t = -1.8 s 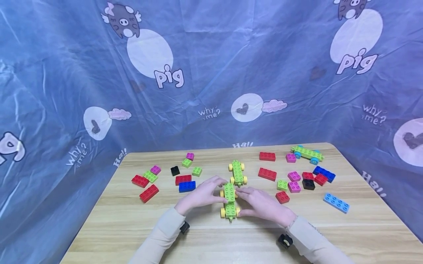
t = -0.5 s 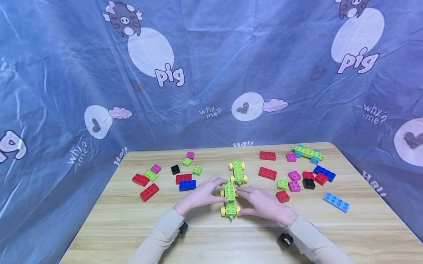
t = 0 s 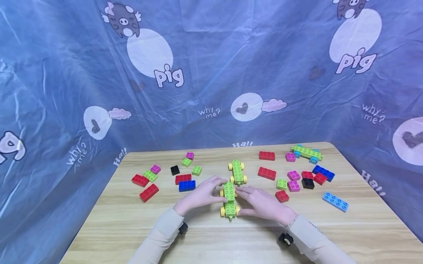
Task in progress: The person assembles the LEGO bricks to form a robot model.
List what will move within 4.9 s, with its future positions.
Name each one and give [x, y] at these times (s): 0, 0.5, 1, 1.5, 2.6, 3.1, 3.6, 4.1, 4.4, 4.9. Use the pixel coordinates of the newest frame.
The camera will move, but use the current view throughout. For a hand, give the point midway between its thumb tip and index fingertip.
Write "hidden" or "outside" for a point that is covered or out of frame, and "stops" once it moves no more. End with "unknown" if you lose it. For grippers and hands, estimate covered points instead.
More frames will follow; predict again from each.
small red square brick: [282, 197] [282, 197] [282, 197] [281, 197] [275, 197] [274, 199] [272, 198] [266, 195] [261, 192] [255, 188]
left hand: [232, 192] [232, 193] [232, 193] [231, 192] [232, 193] [232, 193] [231, 193] [230, 193] [230, 193] [228, 201]
right hand: [240, 204] [246, 202] [265, 197] [281, 201] [279, 202] [280, 201] [279, 200] [273, 197] [268, 195] [262, 191]

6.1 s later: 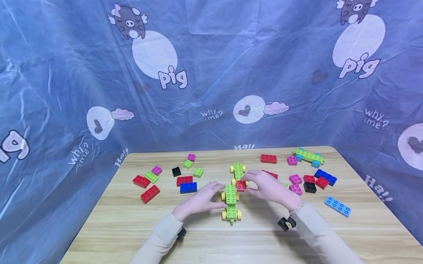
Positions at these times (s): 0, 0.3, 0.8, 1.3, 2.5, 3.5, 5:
small red square brick: [241, 186] [239, 186] [235, 187] [235, 187] [231, 186] stops
right hand: [247, 188] [244, 188] [241, 188] [240, 188] [237, 189] stops

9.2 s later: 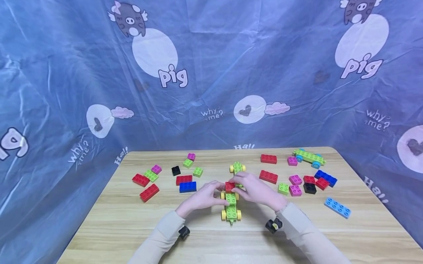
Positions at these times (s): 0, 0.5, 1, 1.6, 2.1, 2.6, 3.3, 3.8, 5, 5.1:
green toy car with yellow wheels and stacked green bricks: [231, 205] [231, 204] [231, 204] [231, 204] [230, 205] [231, 205] [230, 203] [224, 199] [222, 193] [222, 192]
flat green toy car base with yellow wheels: [238, 172] [238, 172] [238, 172] [238, 172] [238, 172] [238, 172] [239, 176] [241, 181] [243, 187] [244, 189]
small red square brick: [230, 186] [229, 187] [230, 187] [230, 187] [230, 187] [230, 187] [230, 186] [224, 182] [223, 177] [223, 177]
left hand: [234, 197] [234, 197] [233, 197] [233, 197] [234, 198] [232, 196] [233, 191] [227, 188] [225, 183] [225, 182]
right hand: [234, 189] [234, 189] [234, 189] [236, 189] [236, 189] [242, 185] [247, 192] [249, 196] stops

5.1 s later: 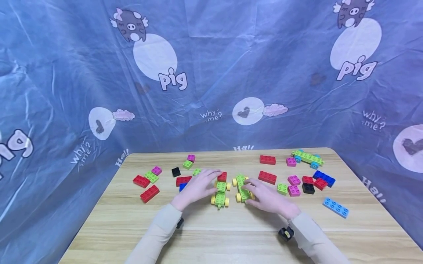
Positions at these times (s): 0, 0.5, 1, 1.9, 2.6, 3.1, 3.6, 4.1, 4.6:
green toy car with yellow wheels and stacked green bricks: [221, 192] [220, 188] [219, 186] [222, 178] [224, 173] [223, 170] stops
flat green toy car base with yellow wheels: [243, 188] [244, 191] [245, 196] [245, 200] [243, 203] [242, 202] [240, 201] [238, 200] [234, 200]
small red square brick: [222, 177] [222, 173] [222, 171] [224, 164] [224, 160] [223, 156] stops
left hand: [224, 182] [223, 179] [223, 177] [225, 169] [226, 165] [226, 161] [225, 169] [231, 192] [231, 201]
right hand: [248, 197] [249, 194] [253, 202] [255, 204] [252, 206] [250, 206] [249, 205] [246, 204] [242, 203]

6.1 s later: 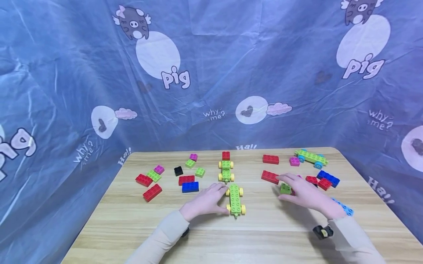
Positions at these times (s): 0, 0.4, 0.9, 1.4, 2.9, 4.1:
small magenta square brick: hidden [298, 191] [301, 197] [301, 199] [284, 194] [253, 191]
right hand: [283, 190] [299, 196] [305, 201] [307, 203] [290, 197] [257, 195]

